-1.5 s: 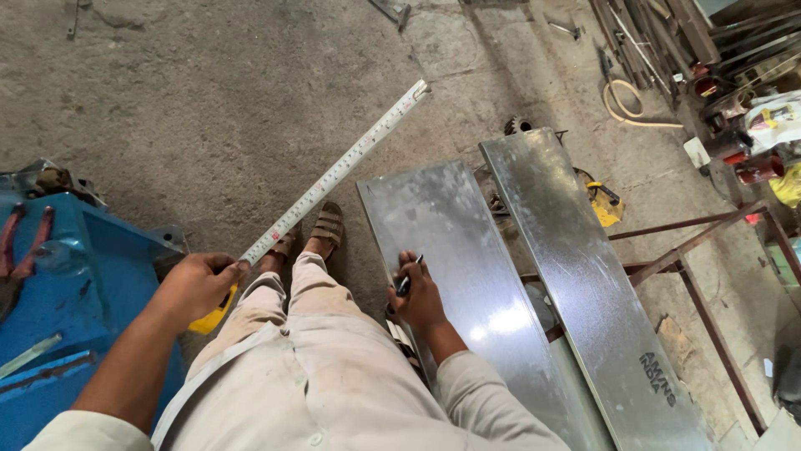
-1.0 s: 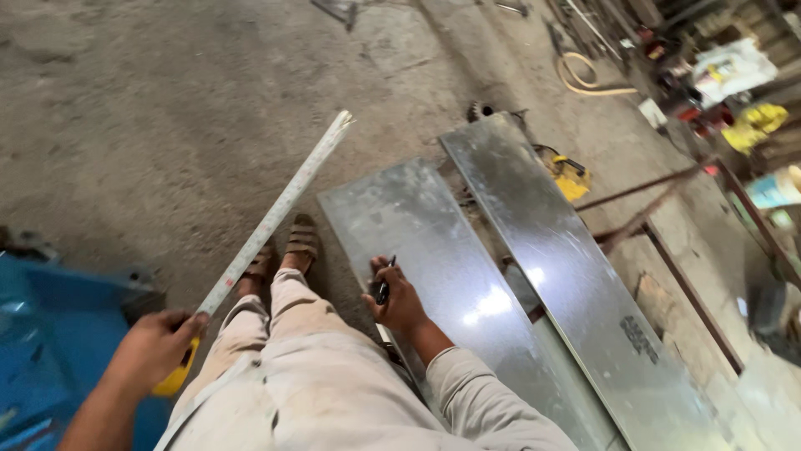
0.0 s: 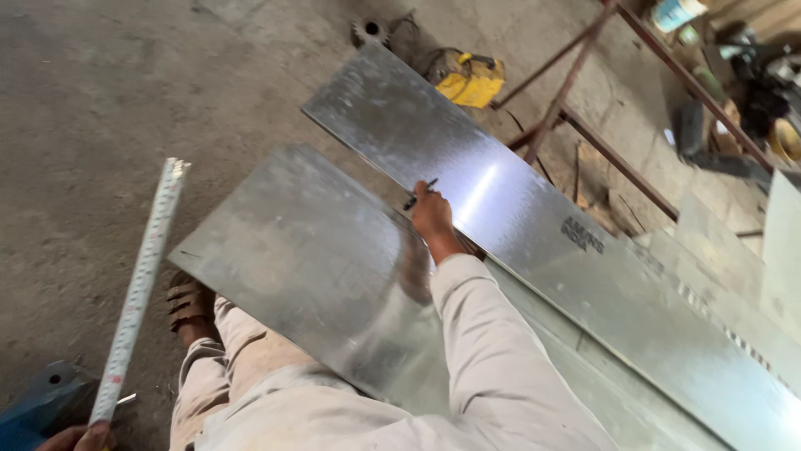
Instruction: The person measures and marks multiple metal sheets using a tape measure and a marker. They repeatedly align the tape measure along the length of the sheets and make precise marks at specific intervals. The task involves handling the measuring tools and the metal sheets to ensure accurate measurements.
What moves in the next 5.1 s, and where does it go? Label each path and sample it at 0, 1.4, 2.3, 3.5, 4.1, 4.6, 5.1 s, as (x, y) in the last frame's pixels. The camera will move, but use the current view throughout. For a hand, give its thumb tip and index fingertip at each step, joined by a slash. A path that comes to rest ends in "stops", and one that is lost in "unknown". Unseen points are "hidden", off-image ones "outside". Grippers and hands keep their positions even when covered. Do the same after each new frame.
yellow tape measure with white blade: (135, 307) (265, 176) (195, 217) hidden hidden (41, 340) (95, 286)
black marker pen: (421, 194) (415, 182) (408, 188) (340, 232) (326, 249) (310, 304) (333, 292)
galvanized metal sheet with AM/NS INDIA logo: (526, 219) (495, 222) (502, 207) (489, 260) (482, 264) (466, 304) (456, 302)
left hand: (112, 409)/(110, 422) (206, 275)/(208, 298) (158, 324)/(163, 337) unknown
right hand: (421, 206)/(419, 191) (397, 189)/(413, 167) (412, 205)/(401, 192) (353, 250)/(332, 239) (338, 265)/(319, 258) (323, 329)/(301, 315) (342, 318)/(321, 303)

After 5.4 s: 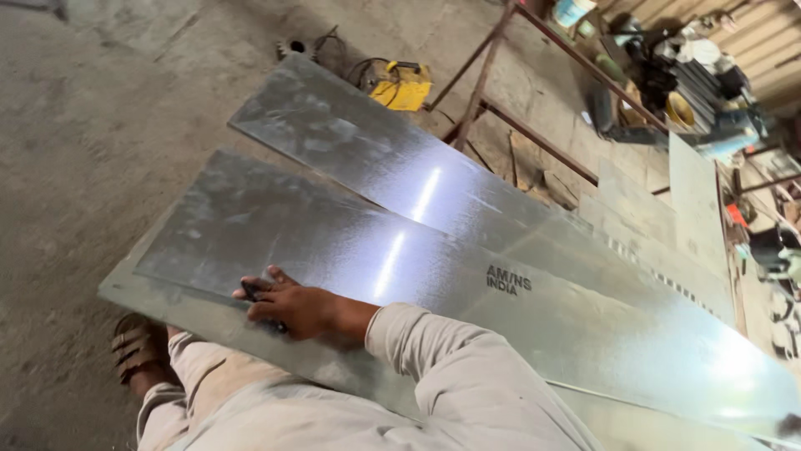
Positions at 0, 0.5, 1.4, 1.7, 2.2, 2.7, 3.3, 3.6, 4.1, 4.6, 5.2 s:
yellow tape measure with white blade: hidden hidden outside (35, 286) (59, 293) (135, 271) (136, 258) (141, 255) (129, 254) stops
black marker pen: (262, 304) (265, 303) (275, 282) (274, 283) (256, 320) (280, 363) (256, 299) (230, 299) (248, 306) (268, 278) (175, 249)
galvanized metal sheet with AM/NS INDIA logo: (419, 278) (421, 283) (432, 280) (396, 270) (372, 278) (371, 268) stops
right hand: (283, 330)/(255, 318) (282, 329)/(257, 318) (290, 303)/(267, 296) (288, 304)/(262, 291) (264, 336)/(243, 330) (255, 378)/(267, 358) (238, 326)/(245, 300) (209, 324)/(217, 298) (222, 320)/(235, 306) (262, 279)/(253, 277) (154, 257)/(149, 250)

